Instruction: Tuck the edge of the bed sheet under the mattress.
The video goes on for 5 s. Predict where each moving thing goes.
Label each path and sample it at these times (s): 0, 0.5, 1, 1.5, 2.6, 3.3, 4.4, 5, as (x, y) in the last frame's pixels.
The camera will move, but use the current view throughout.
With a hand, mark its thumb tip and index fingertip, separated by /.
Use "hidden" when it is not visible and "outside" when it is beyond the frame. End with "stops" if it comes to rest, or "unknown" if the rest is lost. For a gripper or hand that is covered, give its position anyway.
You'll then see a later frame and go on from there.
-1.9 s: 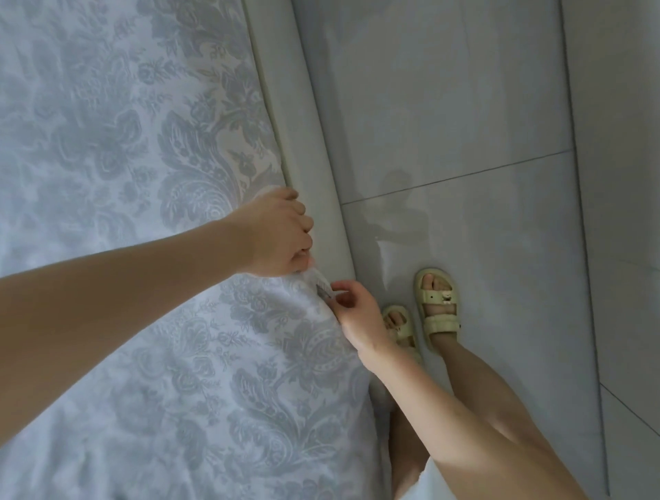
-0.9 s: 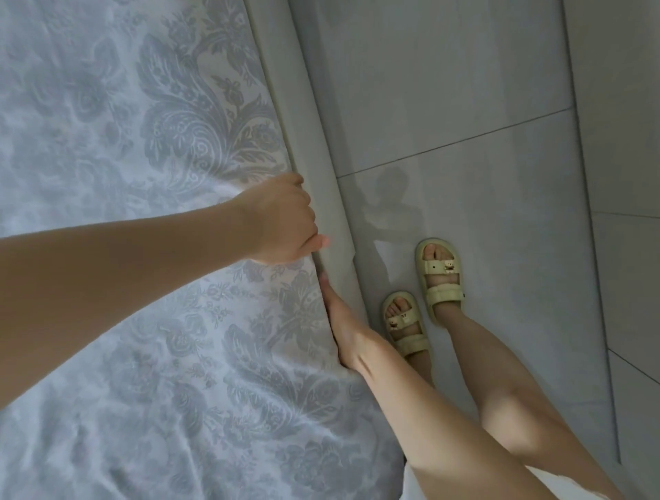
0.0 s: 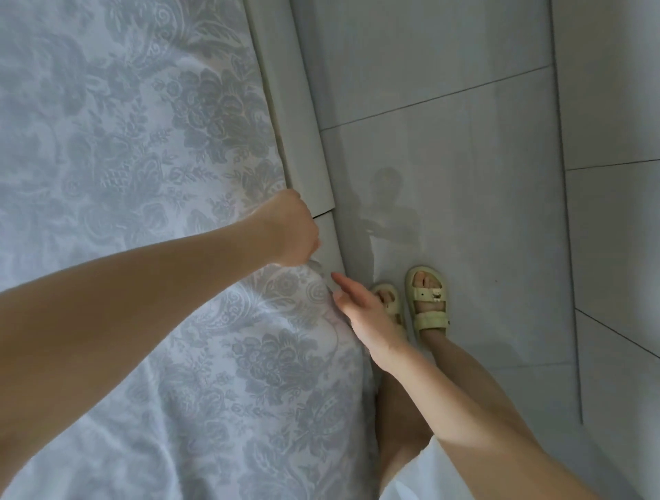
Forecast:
grey and white floral bed sheet: (170, 206) (166, 209) (178, 220) (183, 232) (209, 275) (215, 313) (243, 461) (253, 480)
left hand: (319, 234)/(292, 244) (309, 229)/(281, 247) (332, 283)/(294, 278) (336, 284)/(295, 277) (362, 350)/(327, 345) (359, 392)/(333, 405) (376, 492)/(345, 470) (373, 493)/(351, 476)
right hand: (332, 288)/(327, 269) (330, 286)/(295, 293) (357, 328)/(302, 352) (378, 343)/(342, 363) (360, 401)/(317, 430) (390, 456)/(346, 470) (363, 497)/outside outside

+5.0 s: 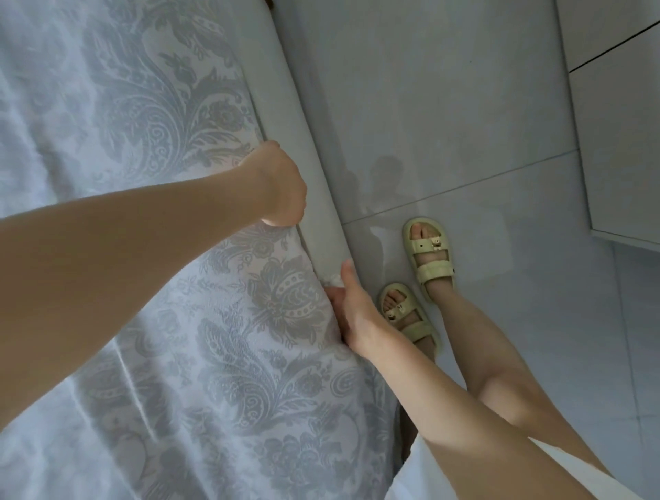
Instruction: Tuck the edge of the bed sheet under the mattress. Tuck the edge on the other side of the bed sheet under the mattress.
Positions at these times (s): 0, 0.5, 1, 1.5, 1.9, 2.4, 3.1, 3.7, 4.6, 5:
grey and white floral bed sheet: (196, 289) (175, 249) (207, 337) (123, 327) (123, 327) (123, 327) (159, 370) (194, 378) (191, 393) (172, 384)
left hand: (306, 195)/(283, 195) (333, 282)/(311, 280) (343, 270)/(312, 282) (342, 270)/(333, 267) (167, 442)/(188, 430) outside outside outside outside unknown
right hand: (347, 260)/(298, 292) (344, 309)/(344, 304) (331, 313)/(292, 336) (384, 331)/(354, 367) (284, 418)/(284, 432) outside outside outside outside unknown

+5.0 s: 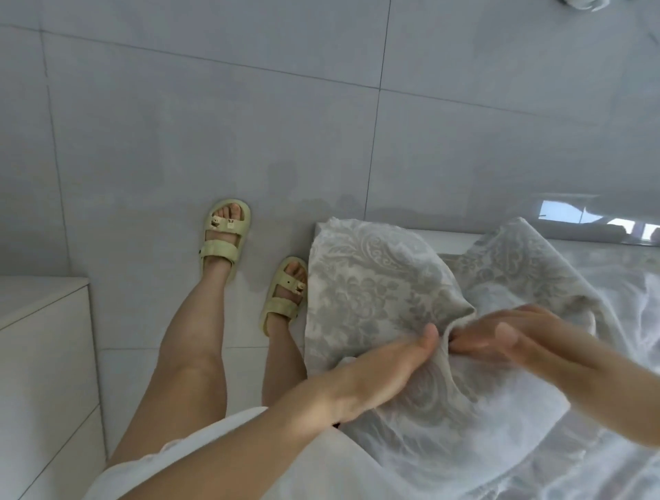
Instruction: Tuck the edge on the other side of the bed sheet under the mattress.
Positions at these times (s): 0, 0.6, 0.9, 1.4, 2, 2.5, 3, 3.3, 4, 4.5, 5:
grey and white floral bed sheet: (497, 381) (513, 393) (505, 368) (490, 373) (494, 433) (473, 407) (481, 424) (458, 423) (519, 375) (589, 364) outside

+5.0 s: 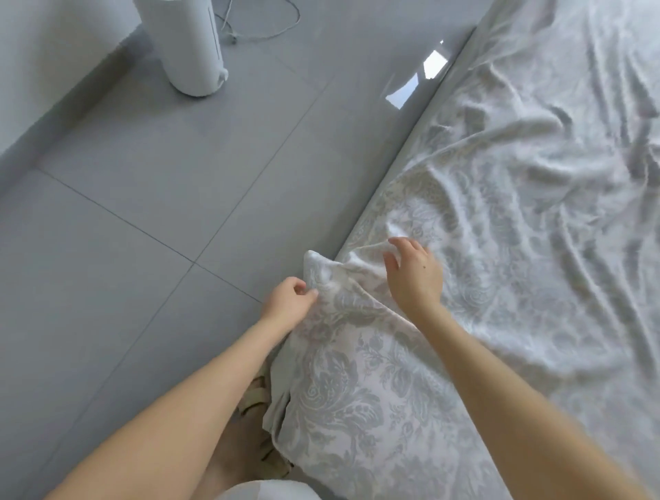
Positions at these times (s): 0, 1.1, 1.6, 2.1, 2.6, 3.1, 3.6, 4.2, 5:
grey and white floral bed sheet: (505, 258) (530, 215) (542, 216) (541, 145) (514, 226) (494, 263) (475, 267) (518, 201) (518, 201)
left hand: (316, 288)/(305, 286) (398, 141)/(383, 134) (442, 124)/(403, 141) (454, 52)/(445, 47) (394, 123)/(383, 119) (360, 140)/(353, 145) (345, 159)/(342, 165) (363, 113)/(359, 121) (517, 3)/(492, 20)
right hand: (388, 248)/(391, 235) (429, 241)/(448, 236) (472, 160)/(492, 167) (468, 154)/(491, 154) (388, 232)/(413, 247) (320, 324)/(316, 327) (332, 272)/(326, 270) (342, 187)/(351, 175) (544, 23)/(557, 26)

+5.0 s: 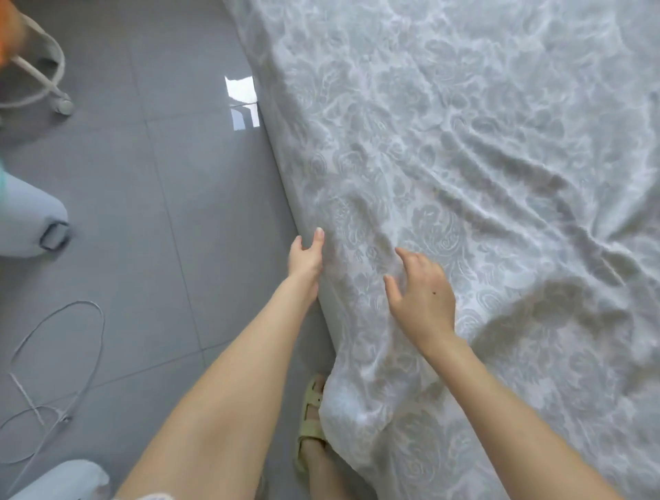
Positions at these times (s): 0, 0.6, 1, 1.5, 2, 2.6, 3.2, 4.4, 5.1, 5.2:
grey and white floral bed sheet: (474, 216) (407, 133) (406, 71) outside outside outside outside outside outside outside
left hand: (321, 228)/(305, 236) (255, 214)/(250, 227) (266, 73)/(268, 103) (229, 21)/(217, 31) outside outside outside outside outside outside
right hand: (387, 272)/(399, 248) (340, 184)/(341, 180) (324, 87)/(327, 85) outside outside outside outside outside outside outside

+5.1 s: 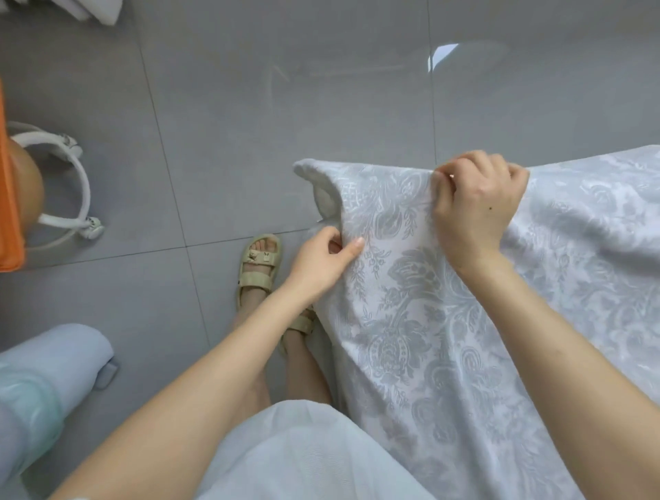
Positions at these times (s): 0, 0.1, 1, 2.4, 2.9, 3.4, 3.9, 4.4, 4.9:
grey and white floral bed sheet: (474, 330) (476, 337) (488, 341) (505, 334) (513, 340) (520, 345) (492, 319) (491, 317) (480, 323)
left hand: (365, 236)/(350, 246) (363, 233)/(348, 231) (320, 224)/(322, 241) (392, 224)/(427, 276) unknown
right hand: (445, 168)/(440, 181) (459, 164)/(454, 177) (382, 221)/(381, 227) (461, 206)/(424, 267) unknown

